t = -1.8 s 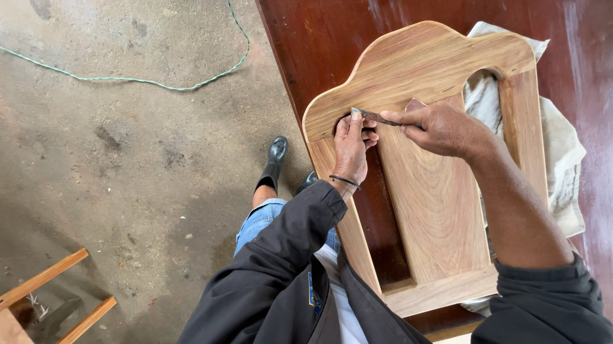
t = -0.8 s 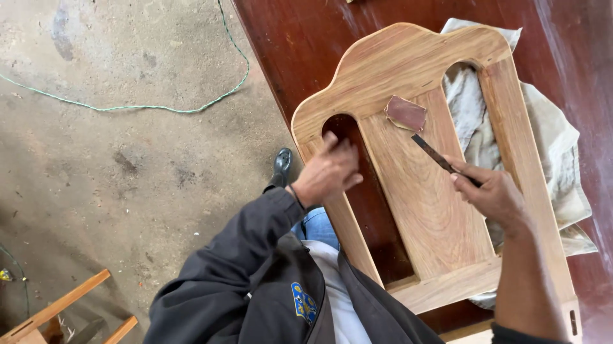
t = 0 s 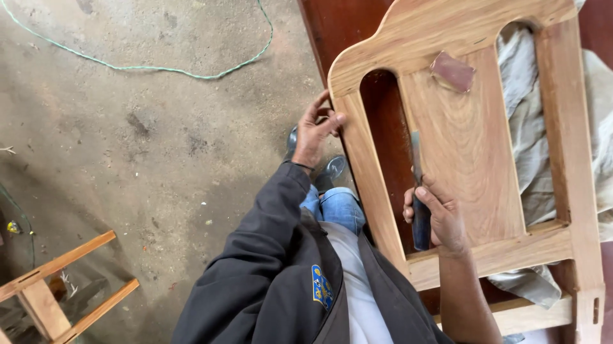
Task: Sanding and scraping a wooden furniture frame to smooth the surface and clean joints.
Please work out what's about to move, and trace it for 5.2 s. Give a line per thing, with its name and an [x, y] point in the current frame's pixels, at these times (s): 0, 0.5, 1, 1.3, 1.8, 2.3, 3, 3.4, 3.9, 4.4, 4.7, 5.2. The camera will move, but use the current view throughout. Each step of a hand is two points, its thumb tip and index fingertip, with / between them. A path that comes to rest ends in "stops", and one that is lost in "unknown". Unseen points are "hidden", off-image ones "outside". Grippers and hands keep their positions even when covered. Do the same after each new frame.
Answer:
chisel with dark blue handle: [419, 189] [400, 235] [365, 305] [386, 331] outside outside [245, 98] [264, 86] [358, 24] [361, 15] [368, 8] [369, 5]
folded reddish sandpaper: [452, 73] [452, 73] hidden hidden hidden hidden [458, 74] [403, 128] [362, 124] hidden hidden hidden
left hand: [344, 115]/[328, 93] [341, 114]/[330, 109] [366, 196]/[354, 197] [380, 244]/[366, 238] [396, 309]/[384, 300] outside [257, 76]/[259, 94] [283, 72]/[283, 82] [371, 38]/[382, 17] [380, 18]/outside [380, 14]/outside [380, 11]/outside
right hand: [418, 189]/[413, 171] [389, 248]/[396, 224] [357, 315]/[368, 293] [378, 339]/[391, 321] outside outside [403, 84]/[457, 50] [395, 122]/[395, 120] [345, 111]/[358, 98] [359, 66]/[377, 65] [363, 64]/[375, 71] [358, 69]/[368, 72]

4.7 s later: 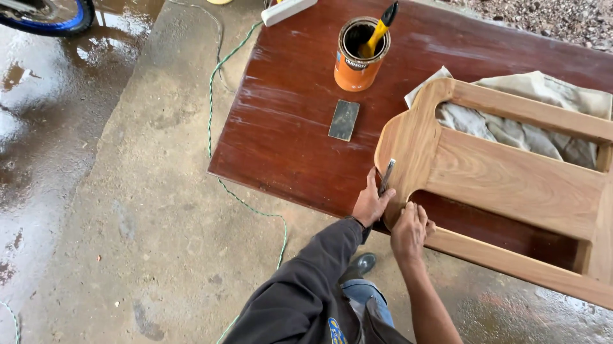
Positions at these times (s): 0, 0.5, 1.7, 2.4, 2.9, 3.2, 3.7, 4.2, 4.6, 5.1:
right hand: [404, 209]/[410, 203] [404, 215]/[408, 208] [407, 208]/[408, 203] [402, 208]/[405, 201] [401, 209]/[403, 201] [401, 214]/[405, 204] [412, 217]/[408, 215] [407, 217]/[412, 204] [408, 228]/[411, 212] [408, 221]/[410, 209]

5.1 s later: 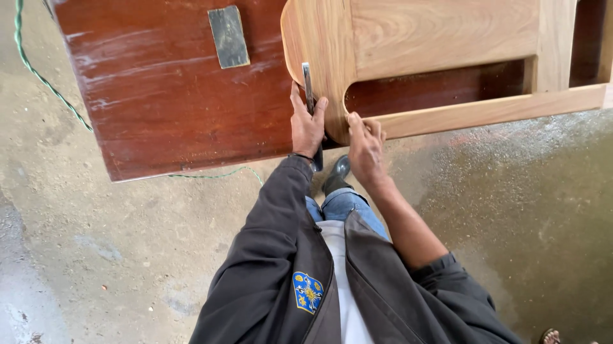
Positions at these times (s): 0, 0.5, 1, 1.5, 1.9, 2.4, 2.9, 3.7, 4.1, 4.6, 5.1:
chisel with dark blue handle: [310, 112] [310, 112] [311, 113] [312, 114] [310, 114] [313, 112] [321, 115] [317, 114] [316, 117] [319, 117] [325, 120]
folded reddish sandpaper: [357, 119] [352, 112] [378, 127] [357, 115] [358, 118] [368, 121] [479, 103] [504, 99] [395, 117] [424, 111] hidden
left hand: [323, 98]/[293, 82] [323, 100]/[294, 83] [324, 100]/[295, 83] [324, 100]/[295, 84] [321, 99]/[294, 84] [324, 99]/[299, 84] [336, 100]/[315, 85] [331, 97]/[311, 86] [333, 99]/[306, 83] [335, 99]/[309, 82] [341, 103]/[322, 91]
right hand: [352, 129]/[349, 115] [349, 124]/[346, 109] [376, 136]/[369, 119] [355, 126]/[349, 111] [358, 128]/[350, 115] [365, 133]/[357, 117] [476, 114]/[470, 98] [494, 110]/[485, 101] [398, 127]/[384, 119] [420, 123]/[413, 108] [449, 137]/[450, 108]

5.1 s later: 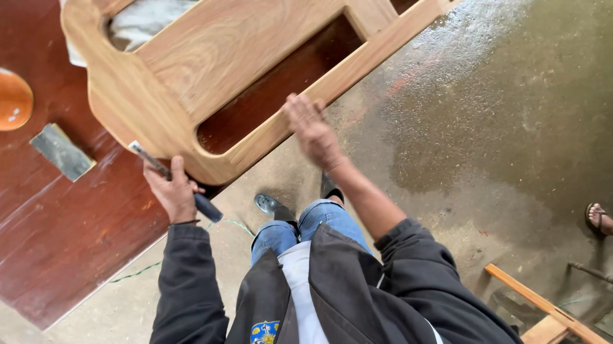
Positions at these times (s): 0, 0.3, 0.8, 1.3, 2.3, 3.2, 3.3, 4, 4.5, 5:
chisel with dark blue handle: [174, 180] [201, 175] [302, 142] [231, 201] [288, 187] [312, 114] [311, 115] [373, 112] [466, 36] outside
folded reddish sandpaper: hidden hidden hidden hidden [378, 41] [371, 40] [382, 37] outside outside outside
left hand: [176, 159]/[157, 155] [199, 160]/[177, 153] [300, 124]/[295, 117] [225, 184]/[219, 180] [283, 173]/[275, 170] [308, 99]/[301, 95] [307, 101]/[300, 96] [368, 92]/[367, 102] [462, 51]/[455, 32] [453, 7]/[445, 18]
right hand: [308, 124]/[286, 102] [404, 28]/[379, 47] [435, 10]/outside [398, 45]/[394, 23] [382, 47]/[364, 45] [380, 36]/[361, 39] [391, 35]/[372, 34] [390, 4]/outside [505, 25]/[482, 28] outside

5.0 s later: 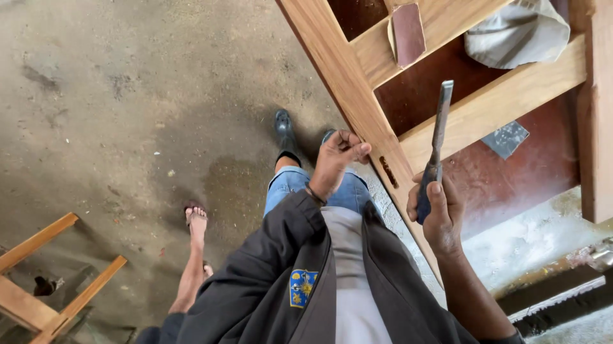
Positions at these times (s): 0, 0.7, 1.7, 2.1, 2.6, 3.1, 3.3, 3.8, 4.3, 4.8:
chisel with dark blue handle: [435, 156] [404, 210] [382, 211] [381, 205] [380, 201] [381, 194] [382, 201] stops
left hand: [368, 146]/[359, 143] [347, 136]/[359, 147] [367, 154]/[365, 155] [365, 152]/[364, 154] [364, 149]/[363, 151] [358, 145]/[360, 149] [359, 155]/[358, 157] [365, 155]/[365, 157] [365, 153]/[364, 155] [365, 149]/[364, 154]
right hand: [437, 183]/[416, 179] [406, 225]/[400, 222] [383, 225]/[383, 199] [384, 222]/[384, 196] [383, 218]/[382, 192] [382, 207]/[378, 182] [384, 217]/[380, 190] [387, 224]/[386, 198] [384, 224]/[383, 197] [387, 219]/[386, 193]

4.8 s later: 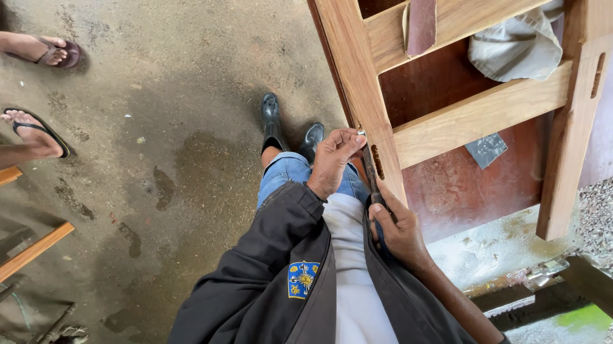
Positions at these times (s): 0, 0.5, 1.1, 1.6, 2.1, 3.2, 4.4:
chisel with dark blue handle: [374, 190] [376, 182] [385, 194] [391, 184] [402, 179] [414, 170] [368, 190]
left hand: [362, 136]/[359, 142] [361, 133]/[357, 139] [348, 122]/[357, 135] [366, 136]/[356, 131] [366, 134]/[356, 130] [357, 124]/[356, 129] [361, 143]/[355, 133]
right hand: [375, 207]/[377, 181] [380, 201]/[382, 177] [387, 203]/[382, 185] [392, 193]/[388, 170] [405, 189]/[397, 166] [418, 179]/[405, 157] [369, 204]/[371, 174]

